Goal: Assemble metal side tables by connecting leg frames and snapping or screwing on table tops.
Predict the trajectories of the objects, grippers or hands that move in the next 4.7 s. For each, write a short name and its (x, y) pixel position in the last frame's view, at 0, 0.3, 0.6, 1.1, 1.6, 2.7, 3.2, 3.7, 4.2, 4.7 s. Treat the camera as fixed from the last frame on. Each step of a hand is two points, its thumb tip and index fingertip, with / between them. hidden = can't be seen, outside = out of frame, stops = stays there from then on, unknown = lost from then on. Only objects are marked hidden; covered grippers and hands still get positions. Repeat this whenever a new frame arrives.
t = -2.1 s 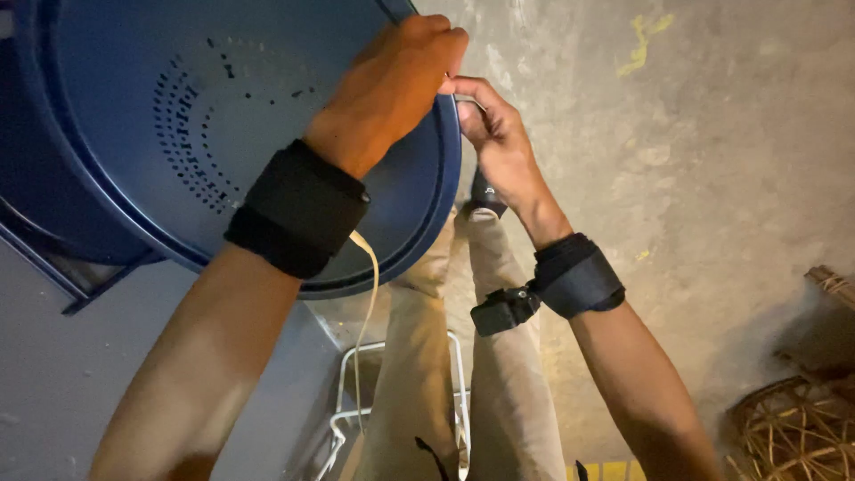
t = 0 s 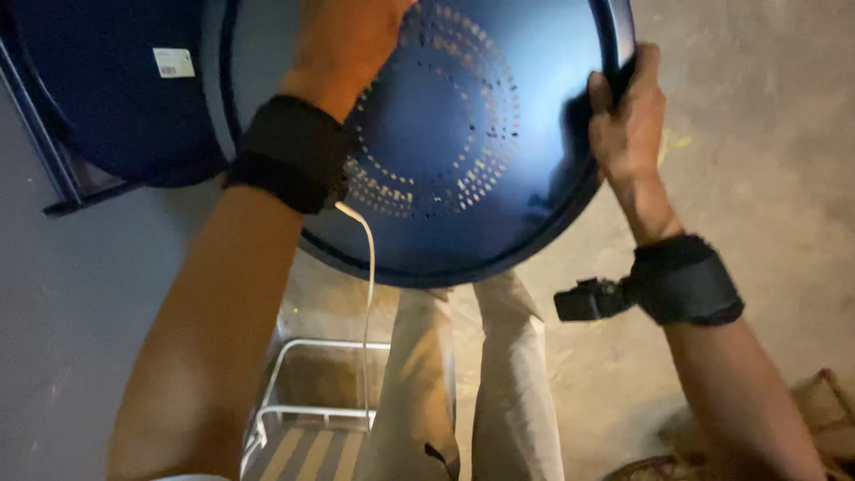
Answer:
round blue perforated metal table top: (421, 114) (417, 126) (399, 134) (384, 145) (389, 146) (381, 155) (394, 170) (374, 166) (364, 160) (360, 158)
right hand: (592, 74)/(622, 57) (591, 58)/(627, 17) outside outside outside outside outside outside outside outside

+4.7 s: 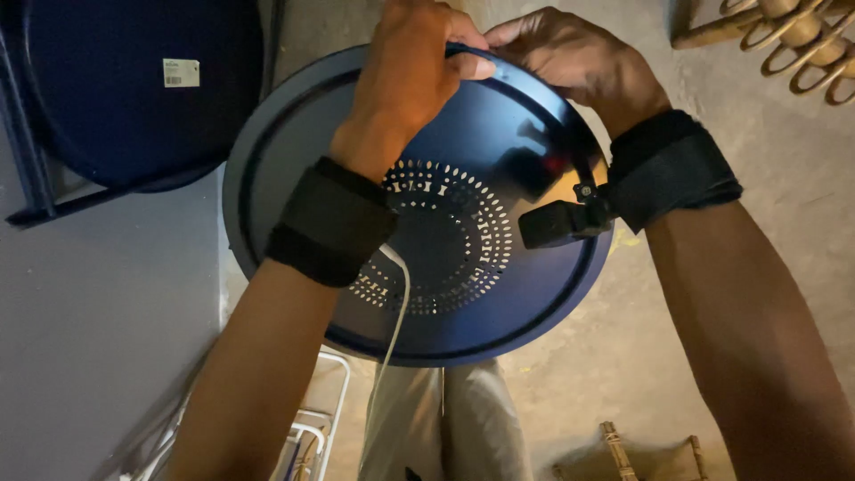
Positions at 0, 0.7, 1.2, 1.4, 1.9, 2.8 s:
right hand: (479, 76)/(465, 65) (490, 84)/(472, 70) (474, 73)/(461, 69) (471, 80)/(463, 68) (478, 73)/(464, 78) (483, 72)/(475, 50)

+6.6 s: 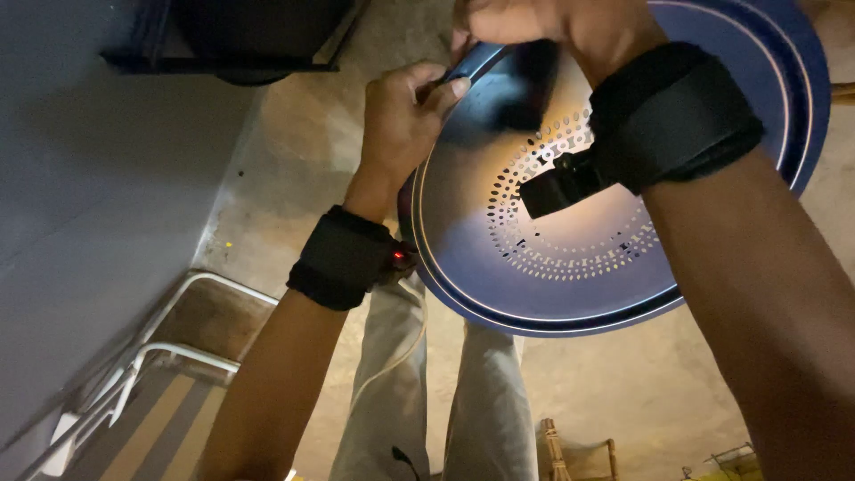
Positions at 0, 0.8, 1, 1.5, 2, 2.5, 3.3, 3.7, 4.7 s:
round blue perforated metal table top: (601, 174) (599, 192) (613, 197) (600, 192) (617, 188) (621, 169) (624, 183) (643, 227) (718, 281)
left hand: (465, 83)/(455, 83) (481, 78)/(450, 60) (490, 82)/(468, 50) (481, 68)/(457, 67) (468, 66)/(451, 72) (459, 43)/(441, 64) (500, 88)/(458, 82) (523, 142)/(489, 120) (632, 174)/(592, 142)

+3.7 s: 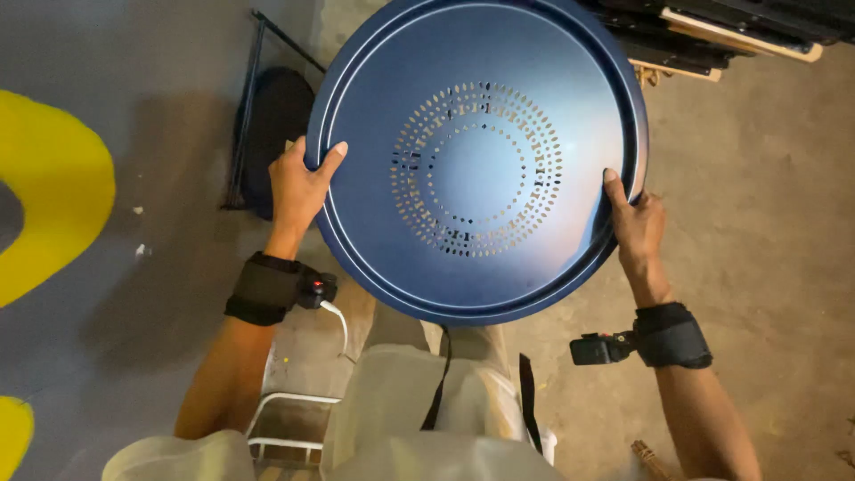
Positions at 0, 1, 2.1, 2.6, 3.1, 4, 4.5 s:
round blue perforated metal table top: (477, 168) (536, 174) (722, 458) (709, 472) (728, 439) (653, 382) (656, 399)
left hand: (344, 145)/(326, 145) (396, 124)/(372, 120) (741, 334)/(733, 298) (737, 354)/(731, 325) (755, 322)/(753, 295) (660, 278)/(655, 254) (666, 285)/(663, 262)
right hand: (610, 174)/(611, 195) (669, 219)/(660, 232) outside outside outside (661, 480)/(637, 478) outside

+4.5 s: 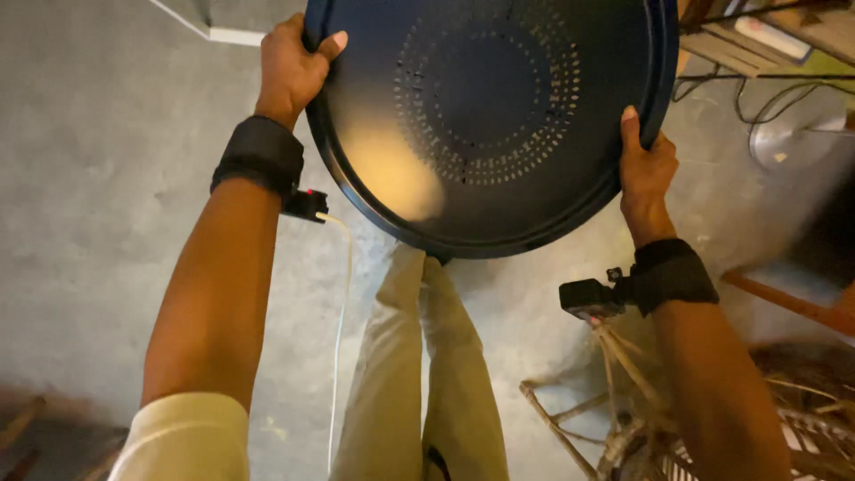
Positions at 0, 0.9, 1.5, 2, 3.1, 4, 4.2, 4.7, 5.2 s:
round blue perforated metal table top: (488, 86) (481, 84) (483, 65) (487, 55) (508, 46) (496, 42) (502, 34) (511, 13) outside
left hand: (343, 34)/(322, 26) (347, 39)/(320, 40) (338, 6)/(307, 1) (353, 7)/outside outside outside outside outside (482, 62)/outside
right hand: (631, 106)/(632, 118) (613, 109)/(610, 128) (624, 98)/(622, 123) (612, 87)/(649, 51) (648, 80)/(658, 94) (645, 78)/(652, 91) (656, 68)/(656, 87) (629, 64)/(683, 22) (601, 74)/(642, 22)

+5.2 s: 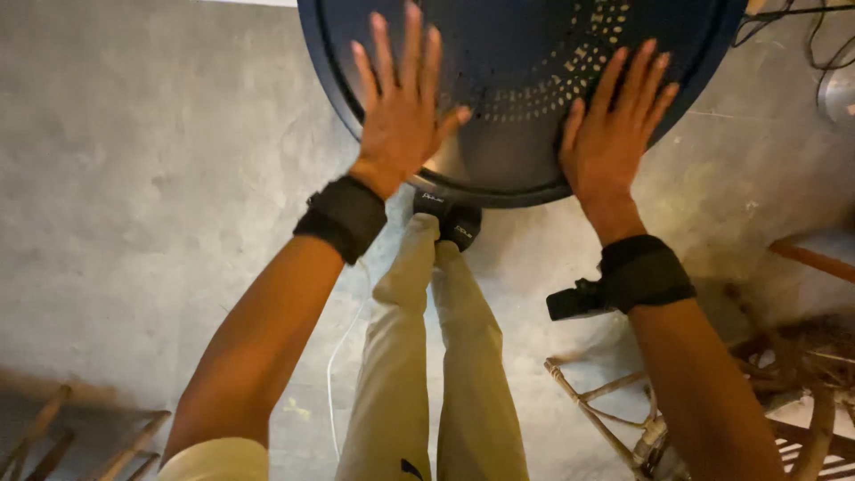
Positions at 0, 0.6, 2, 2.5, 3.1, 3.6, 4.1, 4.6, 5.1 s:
round blue perforated metal table top: (521, 20) (546, 11) (509, 89) (492, 121) (488, 114) (519, 106) (530, 29) outside outside
left hand: (465, 101)/(424, 26) (463, 113)/(497, 71) (429, 125)/(460, 93) (419, 151)/(446, 121) (411, 157)/(446, 125) (440, 156)/(464, 119) (434, 173)/(465, 131) (405, 207)/(415, 173) (409, 250)/(409, 248)
right hand: (586, 105)/(624, 55) (483, 158)/(499, 101) (484, 155)/(494, 117) (491, 160)/(490, 131) (476, 165)/(469, 135) (465, 176)/(472, 147) (484, 190)/(472, 150) (527, 209)/(513, 179) (665, 220)/(648, 216)

